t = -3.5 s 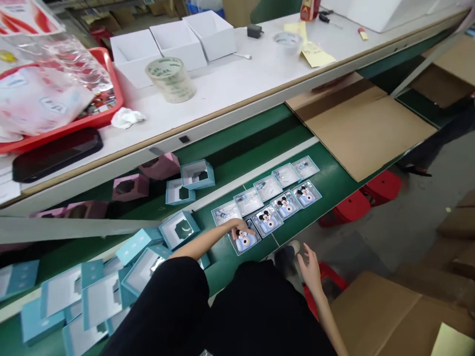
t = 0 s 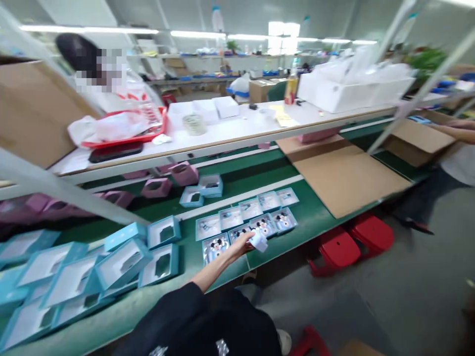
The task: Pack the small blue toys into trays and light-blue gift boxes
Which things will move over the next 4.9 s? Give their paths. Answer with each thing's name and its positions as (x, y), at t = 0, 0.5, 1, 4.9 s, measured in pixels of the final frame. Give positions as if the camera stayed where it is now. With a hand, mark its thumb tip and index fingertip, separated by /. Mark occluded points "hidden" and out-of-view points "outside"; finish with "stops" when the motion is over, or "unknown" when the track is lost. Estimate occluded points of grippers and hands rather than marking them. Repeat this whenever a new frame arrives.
blue Mickey toy camera: (258, 240) (182, 260) (184, 260) hidden
left hand: (256, 235)/(257, 236) (174, 255)/(180, 258) (173, 255)/(184, 257) (245, 213)/(251, 201)

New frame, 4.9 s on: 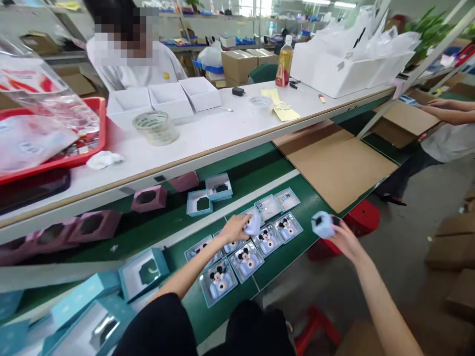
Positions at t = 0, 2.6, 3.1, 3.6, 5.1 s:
blue Mickey toy camera: (324, 224) (270, 208) stops
blue Mickey toy camera: hidden hidden (377, 246) (288, 198) (303, 174)
left hand: (249, 234)/(253, 217) (316, 320)/(305, 304) (277, 254)/(276, 247) (196, 289)/(194, 290) (294, 182)/(293, 185)

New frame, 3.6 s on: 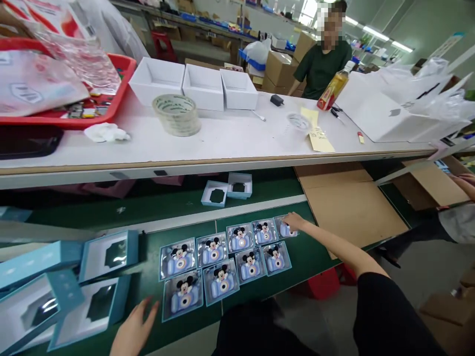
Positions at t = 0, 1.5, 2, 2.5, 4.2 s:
blue Mickey toy camera: (287, 227) (312, 208) (299, 214) (304, 216) (312, 217)
light-blue windowed box lid: (240, 185) (240, 185) (240, 185) (240, 185) (301, 261)
light-blue windowed box lid: hidden (311, 208) (299, 214) (304, 215) (311, 216)
left hand: (156, 302)/(154, 299) (300, 214)/(297, 216) (298, 212)/(291, 213) (272, 200)/(266, 194) (298, 263)/(300, 267)
right hand: (291, 229)/(285, 225) (320, 199)/(311, 199) (301, 205)/(297, 205) (311, 209)/(309, 208) unknown

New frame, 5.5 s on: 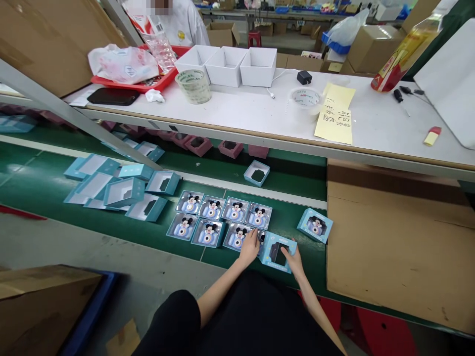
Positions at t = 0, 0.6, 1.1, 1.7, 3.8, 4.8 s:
blue Mickey toy camera: (259, 217) (259, 217) (259, 217) (259, 217) (273, 217) (279, 219)
light-blue windowed box lid: (257, 173) (257, 173) (257, 173) (280, 186) (273, 215) (279, 219)
light-blue windowed box lid: (278, 252) (295, 258) (297, 256) (316, 259) stops
light-blue windowed box lid: (163, 183) (163, 183) (163, 183) (163, 183) (163, 183) (213, 192)
box tray with Mickey toy: (260, 243) (295, 261) (297, 258) (317, 260) stops
left hand: (256, 240)/(259, 230) (285, 252)/(281, 241) (284, 230)/(285, 216) (269, 192)/(268, 195) (269, 215)/(264, 207) (188, 192)/(200, 196)
right hand: (283, 247)/(291, 239) (299, 252)/(306, 244) (300, 250)/(308, 244) (303, 230)/(302, 226) (282, 211)/(284, 212) (233, 228)/(239, 223)

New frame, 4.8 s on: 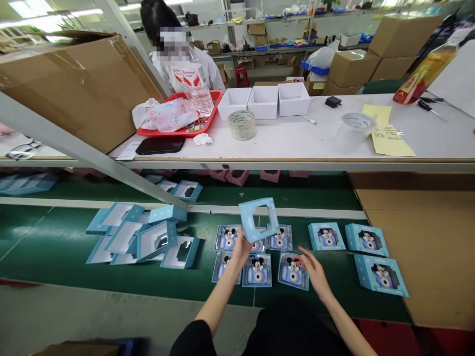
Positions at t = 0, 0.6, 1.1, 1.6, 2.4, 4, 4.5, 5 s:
blue Mickey toy camera: (280, 238) (280, 238) (280, 238) (280, 238) (280, 238) (290, 236) (296, 241) (300, 246)
light-blue windowed box lid: (259, 220) (310, 282) (306, 273) (326, 283) (349, 272) stops
light-blue windowed box lid: (180, 252) (180, 252) (180, 252) (180, 252) (180, 252) (290, 235) (296, 240) (300, 245)
light-blue windowed box lid: (157, 240) (157, 240) (157, 240) (157, 240) (157, 240) (157, 240) (157, 240) (207, 243)
box tray with Mickey toy: (294, 271) (294, 271) (283, 269) (323, 285) (351, 274) stops
left hand: (239, 225)/(250, 226) (295, 265)/(293, 280) (292, 257)/(285, 254) (317, 282)/(309, 272) (232, 249)/(231, 247) (282, 219)/(279, 228) (279, 229)/(277, 219) unknown
right hand: (303, 257)/(299, 250) (318, 287)/(318, 262) (313, 270)/(312, 267) (333, 283)/(340, 269) (357, 283)/(357, 271) (295, 236)/(295, 233) (299, 238)/(307, 232) (283, 257)/(285, 250)

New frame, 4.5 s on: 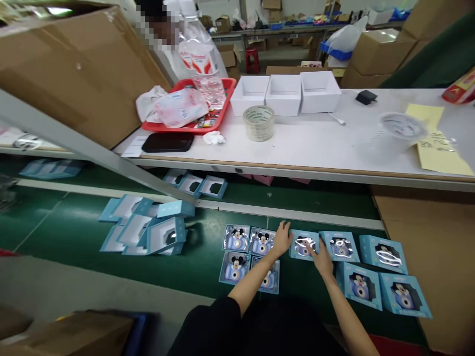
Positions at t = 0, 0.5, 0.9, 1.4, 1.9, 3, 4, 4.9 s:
blue Mickey toy camera: (262, 242) (262, 242) (262, 242) (262, 242) (275, 236) (284, 239) stops
light-blue windowed box lid: (304, 245) (312, 251) stops
light-blue windowed box lid: (165, 235) (216, 243) (261, 249) (270, 246) (275, 234) (283, 239) stops
light-blue windowed box lid: hidden (155, 247) (155, 247) (155, 247) (155, 247) (175, 245) (276, 305) (292, 288)
box tray with Mickey toy: (267, 276) (267, 276) (267, 276) (267, 276) (267, 276) (267, 276) (267, 276) (294, 287)
right hand: (309, 244)/(317, 238) (292, 265)/(294, 257) (265, 246)/(270, 241) (272, 243)/(280, 239) (278, 230)/(283, 228) (269, 260)/(271, 253) (284, 288)/(286, 270) (309, 277)/(307, 276)

